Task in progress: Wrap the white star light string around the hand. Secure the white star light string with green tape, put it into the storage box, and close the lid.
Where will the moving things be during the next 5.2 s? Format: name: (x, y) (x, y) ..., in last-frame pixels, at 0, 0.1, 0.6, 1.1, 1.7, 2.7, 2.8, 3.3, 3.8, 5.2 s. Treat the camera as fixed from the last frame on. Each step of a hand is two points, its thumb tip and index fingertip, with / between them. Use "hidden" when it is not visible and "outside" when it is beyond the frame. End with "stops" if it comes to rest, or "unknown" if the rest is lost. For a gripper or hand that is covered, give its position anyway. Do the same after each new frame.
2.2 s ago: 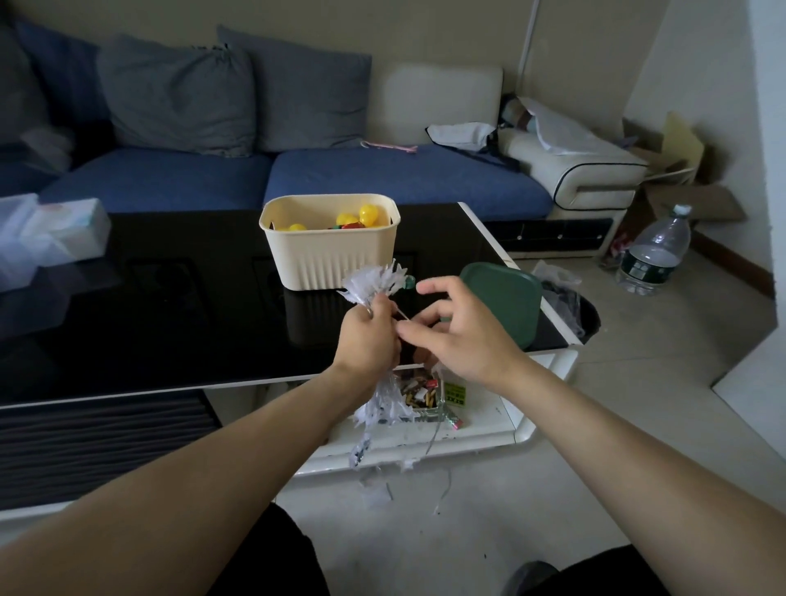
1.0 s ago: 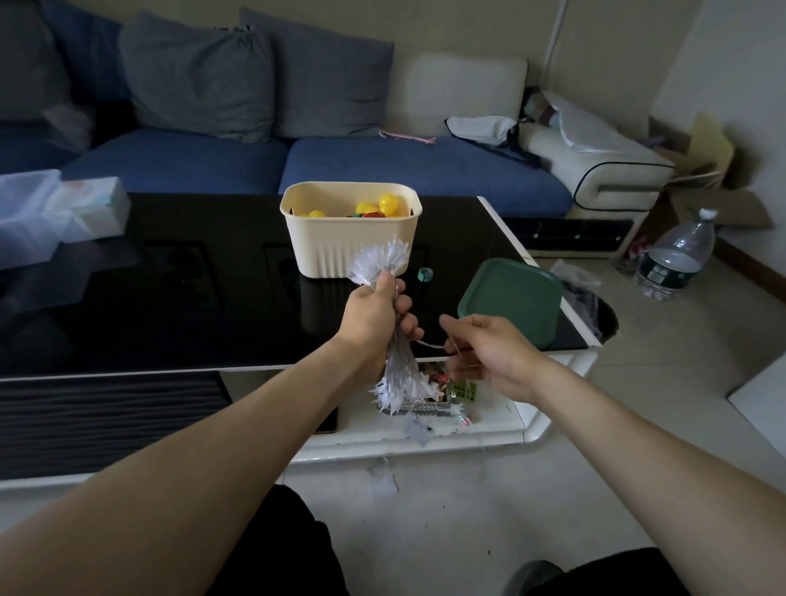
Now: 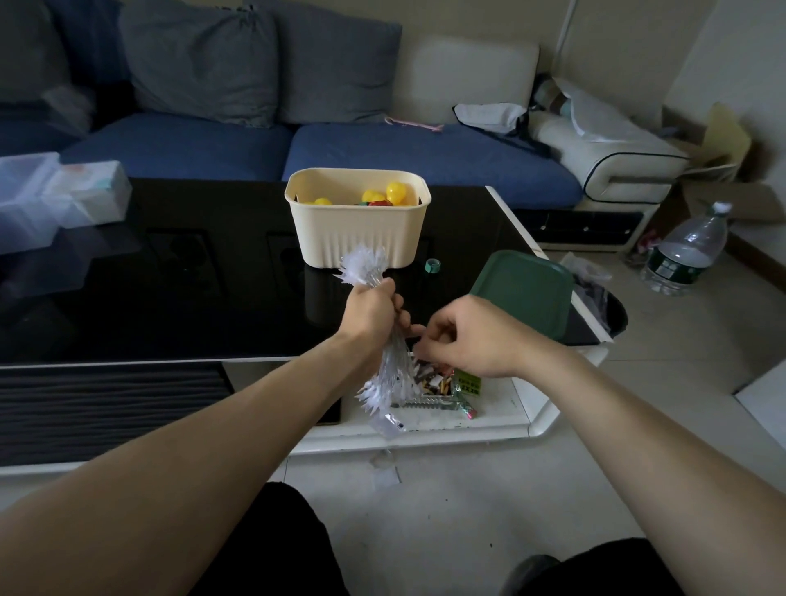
white star light string: (384, 329) (389, 336) (388, 359) (378, 340) (402, 332) (369, 308) (374, 314) (387, 302) (403, 298) (365, 305)
green tape strip: (432, 265) (432, 265) (432, 265) (432, 265) (432, 265) (432, 265) (432, 265) (432, 265) (432, 265) (418, 277)
left hand: (390, 287)/(395, 296) (400, 292)/(406, 307) (424, 328)/(416, 351) (398, 299)/(398, 313) (425, 286)/(426, 319) (363, 263)/(375, 266) (370, 263)/(376, 266) (371, 241)/(384, 259) (395, 256)/(409, 280) (399, 255)/(402, 285)
right hand: (411, 347)/(429, 359) (402, 339)/(420, 347) (410, 372)/(431, 342) (431, 317)/(418, 311) (423, 277)/(433, 285) (409, 368)/(402, 364) (413, 351)/(409, 334) (366, 304)/(371, 330) (385, 288)/(395, 324) (395, 282)/(395, 266)

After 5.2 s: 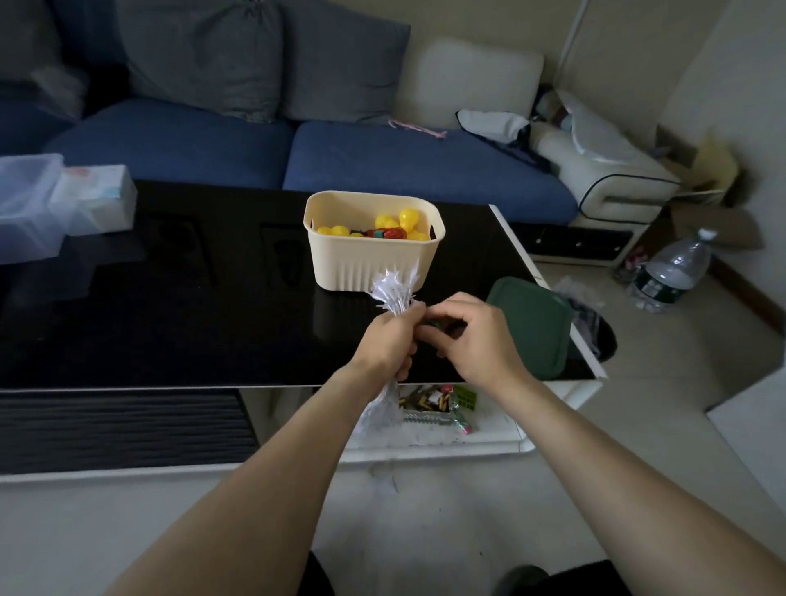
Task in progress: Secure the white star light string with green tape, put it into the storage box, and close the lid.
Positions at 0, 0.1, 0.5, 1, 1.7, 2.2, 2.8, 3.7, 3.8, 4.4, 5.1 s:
white star light string: (388, 350) (390, 350) (389, 349) (403, 347) (426, 359) (444, 357) (439, 361) (455, 358) (455, 357) (447, 365) (444, 368)
green tape strip: (438, 323) (441, 315) (446, 320) (439, 330) hidden hidden (452, 350) (474, 358) (473, 359) (460, 342) (464, 359)
left hand: (422, 303)/(424, 332) (429, 305)/(426, 333) (412, 318)/(415, 334) (425, 318)/(424, 338) (431, 340)/(435, 334) (453, 349)/(459, 346) (461, 351)/(460, 360) (474, 347)/(466, 380) (473, 348)/(465, 382) (461, 336)/(463, 368) (463, 354)/(454, 381)
right hand: (418, 329)/(418, 313) (424, 323)/(426, 294) (436, 325)/(438, 307) (447, 334)/(442, 345) (436, 353)/(437, 367) (455, 363)/(445, 358) (442, 336)/(440, 354) (456, 334)/(450, 344) (457, 332)/(448, 344) (463, 334)/(449, 347) (452, 346)/(450, 353)

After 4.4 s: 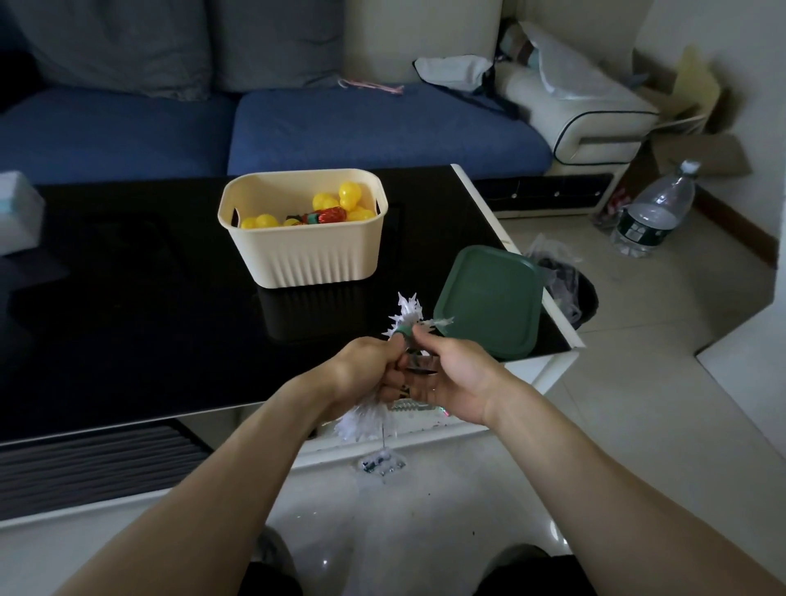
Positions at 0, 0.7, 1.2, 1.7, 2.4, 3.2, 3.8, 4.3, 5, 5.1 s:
white star light string: (393, 366) (390, 371) (387, 362) (384, 358) (385, 350) (385, 345) (385, 363) (395, 377) stops
green tape strip: (409, 335) (414, 355) (401, 347) (397, 348) (395, 330) (393, 328) (410, 341) (413, 331) (404, 342) (408, 343)
left hand: (406, 330)/(412, 368) (411, 351)/(402, 385) (407, 345)/(393, 377) (400, 325)/(388, 355) (395, 331)/(390, 343) (393, 338)/(379, 358) (399, 349)/(385, 371) (408, 359)/(408, 386) (402, 370)/(376, 382) (405, 368)/(375, 378)
right hand: (409, 328)/(393, 346) (397, 344)/(395, 352) (395, 341)/(393, 354) (395, 341)/(392, 341) (396, 345)/(387, 348) (399, 342)/(403, 351) (405, 360)/(411, 362) (405, 334)/(420, 341) (399, 336)/(403, 345) (402, 335)/(404, 344)

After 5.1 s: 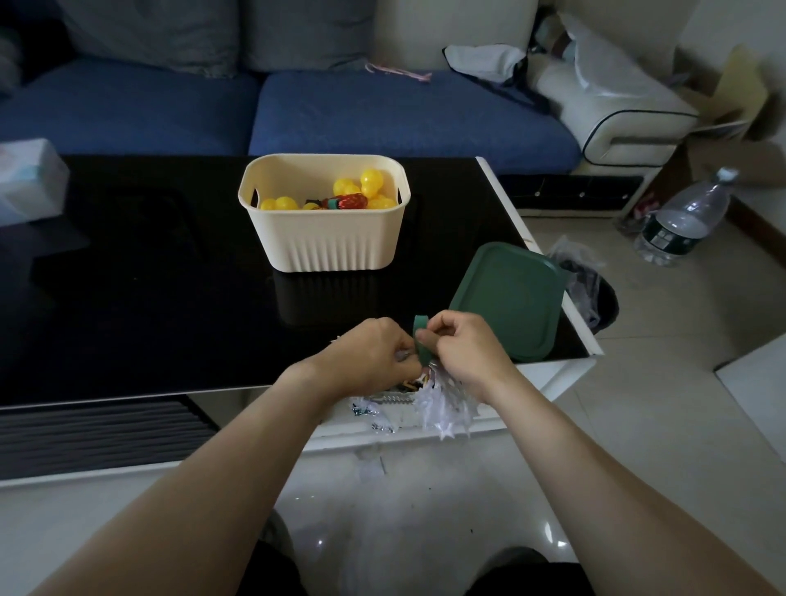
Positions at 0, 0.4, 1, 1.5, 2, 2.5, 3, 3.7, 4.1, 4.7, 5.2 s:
white star light string: (413, 369) (420, 369) (425, 360) (416, 353) (412, 359) (401, 349) (408, 348) (417, 342) (413, 345) (405, 352) (404, 369)
green tape strip: (422, 338) (427, 344) (437, 352) (424, 346) (419, 352) (417, 334) (431, 328) (433, 314) (424, 334) (416, 345) (440, 318)
left hand: (418, 363)/(387, 371) (423, 365)/(395, 375) (428, 349)/(420, 350) (415, 342)/(409, 356) (409, 353)/(400, 371) (409, 334)/(417, 352) (420, 335)/(428, 352) (428, 329)/(429, 349) (420, 331)/(421, 349) (409, 340)/(411, 358) (398, 352)/(395, 369)
right hand: (417, 329)/(418, 339) (422, 336)/(420, 337) (421, 344)/(425, 347) (436, 367)/(428, 334) (426, 373)/(430, 353) (432, 369)/(422, 343) (431, 330)/(425, 327) (427, 313)/(429, 307) (420, 317)/(416, 315) (409, 344)/(408, 341) (399, 353)/(414, 382)

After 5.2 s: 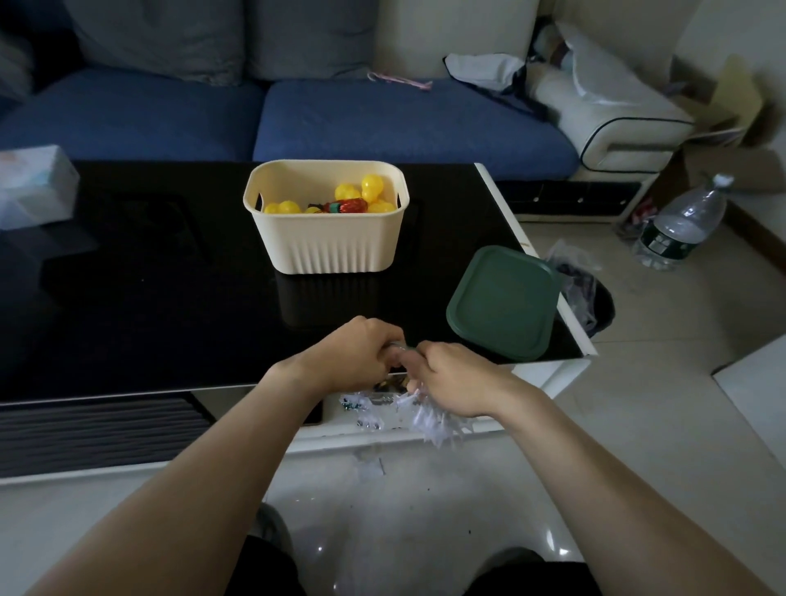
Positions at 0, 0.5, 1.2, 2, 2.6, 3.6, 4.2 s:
white star light string: (403, 366) (445, 288) (434, 286) (303, 134) (307, 191) (298, 201) (324, 211)
green tape strip: (437, 317) (466, 285) (459, 262) (316, 128) (312, 196) hidden (333, 212)
left hand: (397, 350)/(394, 366) (344, 276)/(372, 296) (407, 323)/(416, 350) (300, 264)/(299, 241) (310, 262)/(287, 204) (306, 233)/(296, 214) (311, 233)/(306, 228)
right hand: (397, 350)/(412, 379) (466, 272)/(464, 321) (446, 262)/(453, 295) (308, 159)/(330, 137) (380, 185)/(371, 177) (319, 201)/(316, 217) (362, 196)/(374, 194)

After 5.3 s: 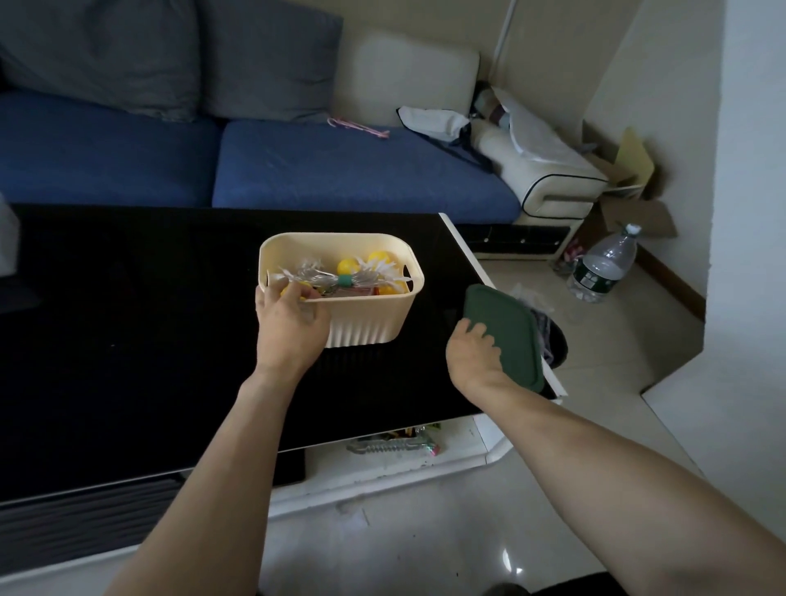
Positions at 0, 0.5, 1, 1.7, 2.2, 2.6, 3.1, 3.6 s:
green box lid: (504, 337) (458, 242) (325, 271) (347, 256) (340, 260) (343, 262) (345, 243) (346, 228)
left hand: (318, 308)/(316, 300) (318, 299)/(292, 274) (311, 287)/(286, 260) (305, 287)/(299, 275) (295, 281)/(293, 284) (295, 280)/(281, 252) (309, 246)/(278, 213) (317, 228)/(289, 195)
right hand: (465, 354)/(469, 324) (478, 265)/(481, 235) (402, 292)/(392, 278) (389, 298)/(390, 283) (377, 305)/(384, 290) (397, 278)/(401, 265) (369, 252)/(384, 227) (374, 231)/(386, 215)

